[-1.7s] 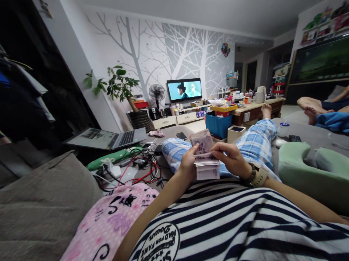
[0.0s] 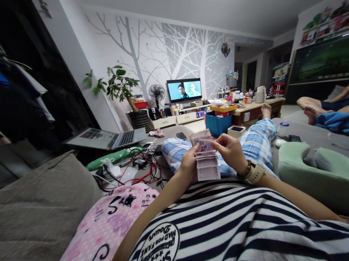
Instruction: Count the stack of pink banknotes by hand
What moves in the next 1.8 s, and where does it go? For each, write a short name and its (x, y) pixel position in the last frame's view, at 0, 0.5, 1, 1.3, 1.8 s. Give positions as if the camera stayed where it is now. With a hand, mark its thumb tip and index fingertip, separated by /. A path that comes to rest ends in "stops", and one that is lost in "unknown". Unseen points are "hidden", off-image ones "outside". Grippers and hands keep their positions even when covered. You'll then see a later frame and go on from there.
right hand: (211, 142)/(217, 148) (209, 143)/(213, 147) (211, 147)/(212, 150) (209, 151)/(211, 154) (209, 150)/(212, 156)

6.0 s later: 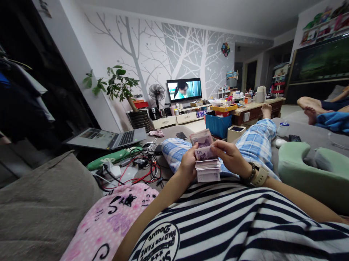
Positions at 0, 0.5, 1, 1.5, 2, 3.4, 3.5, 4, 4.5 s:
right hand: (210, 148)/(211, 154) (211, 151)/(214, 160) (209, 146)/(219, 152) (211, 143)/(218, 150) (211, 148)/(212, 152) (213, 148)/(215, 157) (213, 148)/(214, 158) (211, 155)/(213, 164) (211, 143)/(218, 153)

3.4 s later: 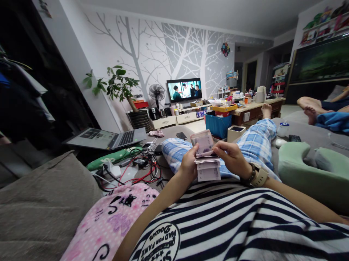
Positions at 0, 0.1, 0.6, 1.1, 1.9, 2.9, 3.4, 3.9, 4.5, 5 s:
right hand: (213, 148)/(215, 157) (213, 149)/(214, 158) (211, 156)/(213, 164) (211, 143)/(218, 153) (211, 147)/(215, 154) (211, 147)/(212, 152) (212, 147)/(212, 151) (213, 147)/(212, 152) (212, 149)/(213, 154) (209, 151)/(212, 156)

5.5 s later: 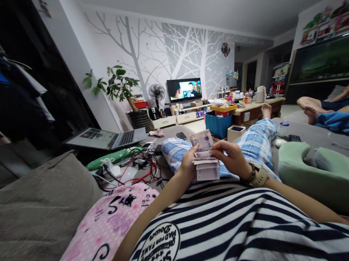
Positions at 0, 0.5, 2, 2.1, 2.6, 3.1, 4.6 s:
right hand: (210, 151)/(210, 153) (211, 155)/(213, 161) (211, 145)/(217, 151) (211, 146)/(217, 152) (211, 147)/(212, 151) (212, 149)/(215, 157) (211, 147)/(216, 152)

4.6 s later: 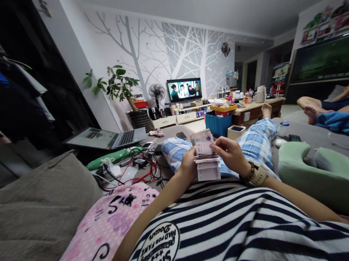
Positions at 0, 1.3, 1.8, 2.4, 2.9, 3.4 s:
right hand: (211, 147)/(216, 152) (211, 148)/(212, 153) (211, 148)/(212, 153) (211, 153)/(213, 162) (210, 144)/(220, 153) (212, 144)/(219, 153)

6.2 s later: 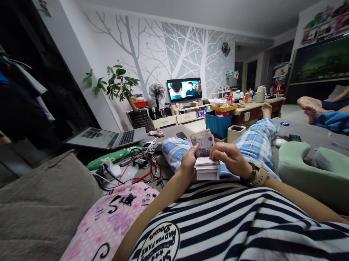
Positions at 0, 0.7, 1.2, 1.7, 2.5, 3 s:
right hand: (213, 151)/(213, 161) (211, 143)/(221, 152) (212, 145)/(220, 153) (212, 146)/(214, 151) (213, 146)/(213, 152) (212, 150)/(214, 157)

